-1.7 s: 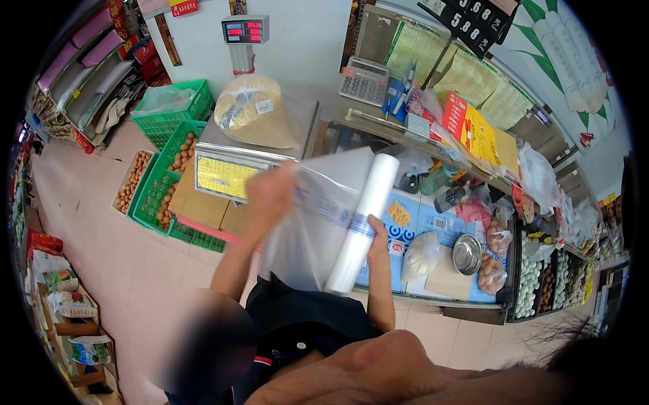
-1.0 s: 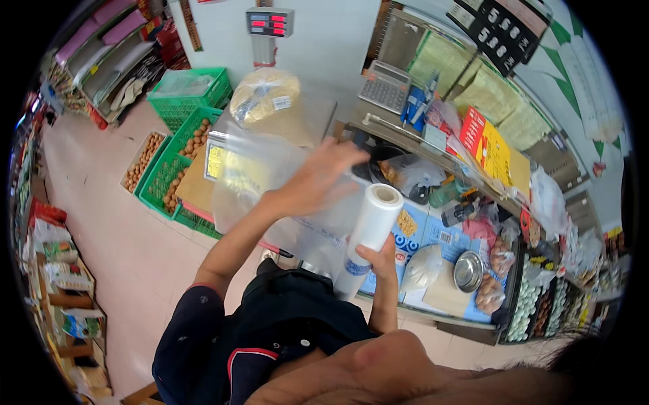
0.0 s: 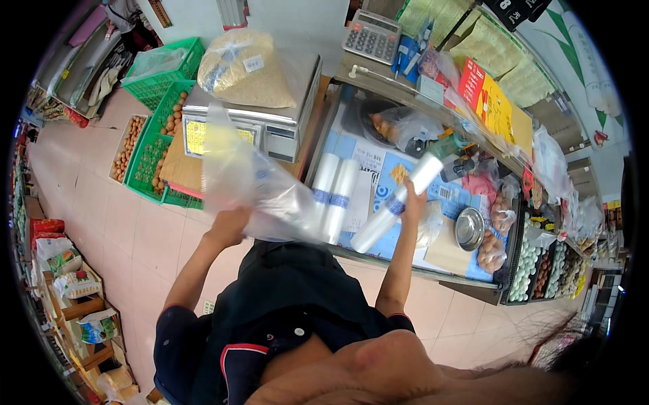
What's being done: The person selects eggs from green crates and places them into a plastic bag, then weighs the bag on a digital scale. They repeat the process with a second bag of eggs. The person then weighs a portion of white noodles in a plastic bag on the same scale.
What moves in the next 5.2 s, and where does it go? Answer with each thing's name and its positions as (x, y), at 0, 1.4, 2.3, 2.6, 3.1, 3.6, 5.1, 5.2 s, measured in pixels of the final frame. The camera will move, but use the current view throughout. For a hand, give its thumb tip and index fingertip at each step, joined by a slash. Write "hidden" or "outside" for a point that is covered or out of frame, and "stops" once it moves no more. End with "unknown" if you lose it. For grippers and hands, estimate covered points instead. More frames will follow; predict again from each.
roll of clear plastic bags: (396, 202) (352, 185) stops
clear plastic bag: (253, 182) (258, 153) (239, 199) (243, 190) (255, 191) (259, 213) (207, 188) (206, 185)
left hand: (250, 233)/(251, 213) (192, 174)/(207, 166) (281, 203)/(281, 205) (277, 194)/(272, 195) (268, 189)/(270, 187) (237, 193)/(231, 182) (177, 198)/(172, 190) (173, 190)/(171, 184)
right hand: (407, 178)/(413, 176) (331, 185)/(329, 185) (280, 183)/(278, 193) (291, 177)/(294, 186) (294, 183)/(291, 171) (264, 227)/(262, 216) (259, 82)/(258, 65) (257, 70)/(258, 55)

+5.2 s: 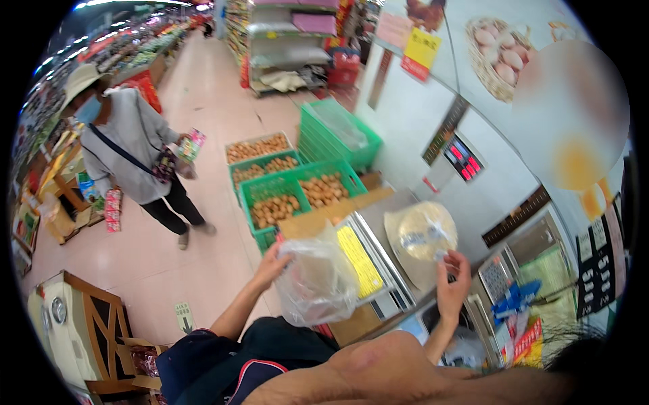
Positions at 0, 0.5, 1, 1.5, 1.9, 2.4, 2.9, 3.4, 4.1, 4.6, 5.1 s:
clear plastic bag: (316, 280) (315, 266) (321, 258) (331, 261) (325, 292) (324, 330) (357, 364) (418, 380) outside outside outside
bag of pale yellow grain: (421, 239) (418, 239) (416, 240) (416, 241) (404, 301) (375, 381) outside outside outside outside outside
left hand: (291, 256)/(291, 247) (288, 237)/(290, 233) (293, 229)/(296, 221) (313, 235)/(316, 226) (300, 268)/(300, 259) (311, 307)/(312, 297) (369, 362)/(372, 357) (406, 400)/(412, 390) outside outside (394, 392)/(401, 396)
right hand: (441, 264)/(449, 253) (431, 229)/(444, 220) (433, 223)/(437, 211) (427, 227)/(437, 228) (428, 295)/(442, 305) (404, 388)/(415, 403) outside outside outside outside outside

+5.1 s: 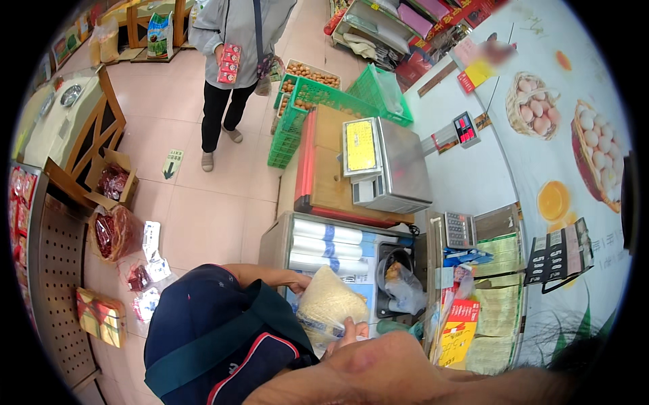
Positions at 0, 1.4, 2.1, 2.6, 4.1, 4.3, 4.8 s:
clear plastic bag: (302, 307) (330, 286) (351, 365) outside (337, 392) (334, 382) (345, 382)
bag of pale yellow grain: (331, 307) (319, 288) (351, 361) (319, 394) (321, 381) (326, 379) (337, 377)
left hand: (328, 285)/(331, 296) (349, 321)/(354, 317) (308, 348)/(311, 335) outside/(293, 403) (317, 362)/(316, 362) (320, 352)/(320, 351) (292, 264)/(297, 257)
right hand: (346, 320)/(352, 334) (342, 302)/(344, 312) (361, 383)/(363, 390) outside (343, 378)/(340, 387) (335, 369)/(334, 373) (337, 367)/(341, 369)

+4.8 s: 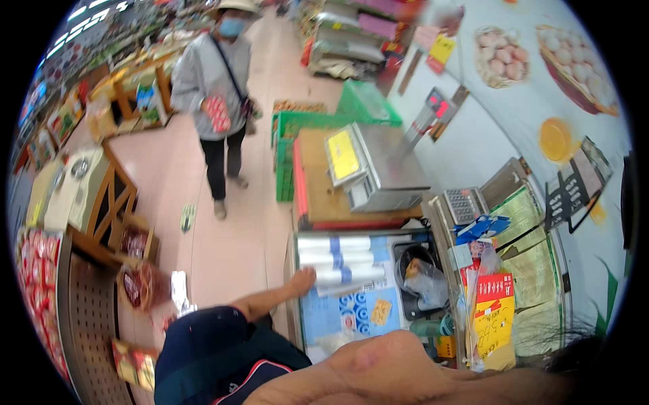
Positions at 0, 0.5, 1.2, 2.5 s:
roll of clear plastic bags: (344, 275) (343, 273) (305, 204) (290, 243)
left hand: (303, 282)/(306, 274) (320, 291)/(323, 286) (302, 230)/(314, 208) (249, 186)/(251, 187)
right hand: (371, 372)/(378, 374) (411, 362)/(407, 353) (292, 253)/(310, 240) (313, 237)/(293, 234)

